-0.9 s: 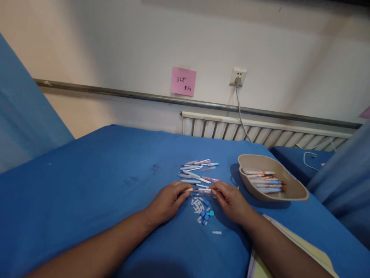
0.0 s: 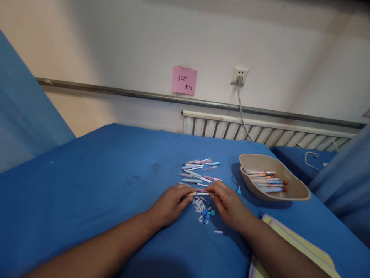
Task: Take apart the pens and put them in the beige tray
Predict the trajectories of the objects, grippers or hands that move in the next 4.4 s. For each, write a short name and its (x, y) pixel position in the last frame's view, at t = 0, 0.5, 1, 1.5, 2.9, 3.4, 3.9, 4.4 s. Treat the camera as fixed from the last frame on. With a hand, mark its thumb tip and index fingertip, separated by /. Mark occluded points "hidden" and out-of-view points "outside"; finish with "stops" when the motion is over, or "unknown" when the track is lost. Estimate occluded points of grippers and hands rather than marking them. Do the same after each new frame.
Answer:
white pen with translucent grip: (191, 194) (198, 210) (199, 197) (186, 197) (197, 196) (194, 202) (196, 204) (197, 206)
thin white ink refill: (202, 194) (206, 208) (206, 192) (193, 179) (206, 192) hidden hidden hidden
light blue pen barrel: hidden (225, 195) (225, 195) (220, 193) (219, 189) (211, 200) (210, 202) (212, 206)
left hand: (196, 197)/(202, 196) (207, 214)/(209, 219) (203, 203)/(204, 205) (195, 185)/(198, 187) (200, 198)/(200, 199) (202, 205)/(203, 205) (202, 208)/(202, 205) (203, 211)/(201, 209)
right hand: (212, 196)/(205, 193) (203, 217)/(198, 187) (228, 176)/(218, 175) (224, 189)/(222, 191) (217, 188)/(215, 191) (209, 204)/(205, 203) (206, 207)/(204, 203) (206, 209)/(207, 211)

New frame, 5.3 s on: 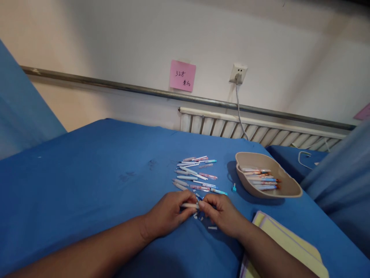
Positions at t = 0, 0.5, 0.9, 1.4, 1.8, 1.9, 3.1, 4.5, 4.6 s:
white pen with translucent grip: (190, 205) (193, 207) (191, 195) (189, 190) (190, 190) (190, 190) (191, 191) (201, 195) (201, 195)
teal pen push button: (234, 188) (234, 188) (226, 186) (218, 184) (214, 185) (214, 186) (215, 188) (219, 192) (219, 190)
left hand: (196, 209)/(197, 208) (196, 212)/(199, 209) (194, 198)/(197, 198) (191, 192)/(191, 193) (191, 192)/(191, 193) (191, 193)/(192, 193) (191, 195)/(193, 195) (195, 201)/(197, 202) (194, 200)/(197, 201)
right hand: (200, 205)/(202, 214) (201, 203)/(204, 215) (232, 187)/(232, 186) (221, 188)/(219, 184) (218, 186)/(214, 183) (217, 187)/(213, 183) (216, 190)/(214, 187) (221, 182)/(219, 194) (224, 180)/(216, 186)

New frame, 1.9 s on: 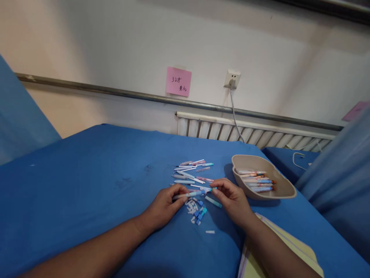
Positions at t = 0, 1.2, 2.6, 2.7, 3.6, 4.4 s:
white pen with translucent grip: (187, 195) (188, 196) (198, 200) (198, 199) (203, 193) (262, 152)
teal pen push button: (211, 190) (212, 191) (216, 196) (215, 194) (218, 185) (279, 145)
left hand: (188, 197)/(189, 198) (188, 199)/(190, 199) (192, 205)/(195, 206) (192, 204)/(194, 206) (199, 201)/(198, 203) (253, 157)/(249, 160)
right hand: (214, 190)/(210, 187) (213, 194)/(210, 191) (218, 185)/(216, 198) (221, 184)/(213, 190) (201, 204)/(202, 179) (200, 203)/(200, 199)

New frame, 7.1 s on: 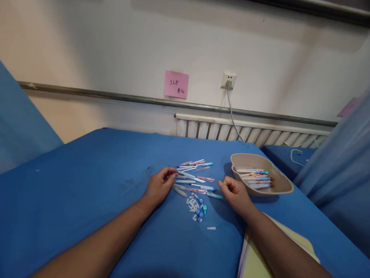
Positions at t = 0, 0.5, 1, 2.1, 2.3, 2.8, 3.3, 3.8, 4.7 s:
thin white ink refill: hidden hidden (194, 178) (206, 184) (207, 184) (207, 185) (201, 186) (200, 188) (203, 192)
translucent pen grip section: (180, 192) (180, 192) (180, 192) (180, 192) (180, 192) (182, 194) (182, 187) (184, 182) (186, 191)
left hand: (176, 176)/(177, 172) (178, 180)/(180, 179) (179, 181)/(182, 181) (172, 183)/(178, 182) (176, 191)/(181, 190) (182, 195)/(182, 194) (183, 182)/(183, 184) (183, 182)/(185, 182) (190, 194)/(193, 192)
right hand: (219, 183)/(227, 193) (214, 187)/(214, 190) (204, 186)/(204, 187) (208, 193)/(209, 195) (207, 192)/(208, 193) (207, 190)/(209, 193) (206, 193)/(207, 195) stops

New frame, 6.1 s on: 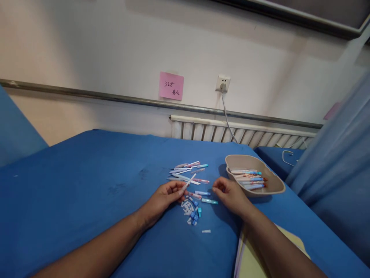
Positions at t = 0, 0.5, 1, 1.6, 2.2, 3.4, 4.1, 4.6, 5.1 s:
thin white ink refill: (191, 180) (193, 182) (198, 192) hidden hidden hidden hidden hidden (193, 194)
translucent pen grip section: (183, 189) (184, 190) (188, 197) (185, 200) (187, 202) (189, 200) (187, 198) (186, 197) (184, 194)
teal-ended pen barrel: (210, 202) (206, 192) (212, 187) (204, 197) (199, 200) (204, 199) (206, 199) (206, 199) (211, 193)
left hand: (187, 190)/(189, 187) (188, 191)/(189, 191) (191, 199)/(194, 199) (192, 203)/(195, 199) (193, 205)/(197, 201) (191, 194)/(190, 200) (195, 204)/(192, 194) (193, 201)/(191, 190) (187, 193)/(185, 195)
right hand: (213, 189)/(214, 190) (209, 194)/(208, 194) (211, 186)/(209, 189) (202, 200)/(200, 199) (201, 199)/(201, 205) (200, 201)/(200, 203) (200, 200)/(200, 204) (201, 199)/(201, 203) (207, 195)/(207, 197)

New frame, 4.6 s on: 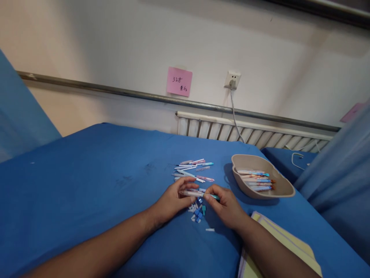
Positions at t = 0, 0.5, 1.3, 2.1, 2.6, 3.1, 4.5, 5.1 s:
thin white ink refill: hidden (198, 190) (195, 178) (193, 175) (195, 180) (196, 182) hidden hidden
translucent pen grip section: (190, 193) (189, 190) (185, 182) (184, 180) (187, 183) (188, 184) (193, 191) (187, 191)
teal-ended pen barrel: (211, 196) (217, 191) (213, 196) (216, 202) (217, 206) (217, 206) hidden hidden
pink patterned pen barrel: hidden (198, 193) (198, 193) (196, 191) (211, 182) (211, 181) (207, 191) (207, 191)
left hand: (198, 198)/(196, 186) (192, 189)/(189, 191) (186, 182)/(184, 183) (185, 180)/(184, 180) (188, 183)/(185, 183) (189, 183)/(186, 184) (194, 189)/(189, 194) (196, 195)/(192, 190)
right hand: (206, 196)/(206, 200) (212, 192)/(211, 195) (216, 197)/(216, 199) (202, 195)/(199, 196) (220, 181)/(216, 186) (222, 179)/(218, 185) (207, 193)/(205, 194) (207, 192)/(205, 194)

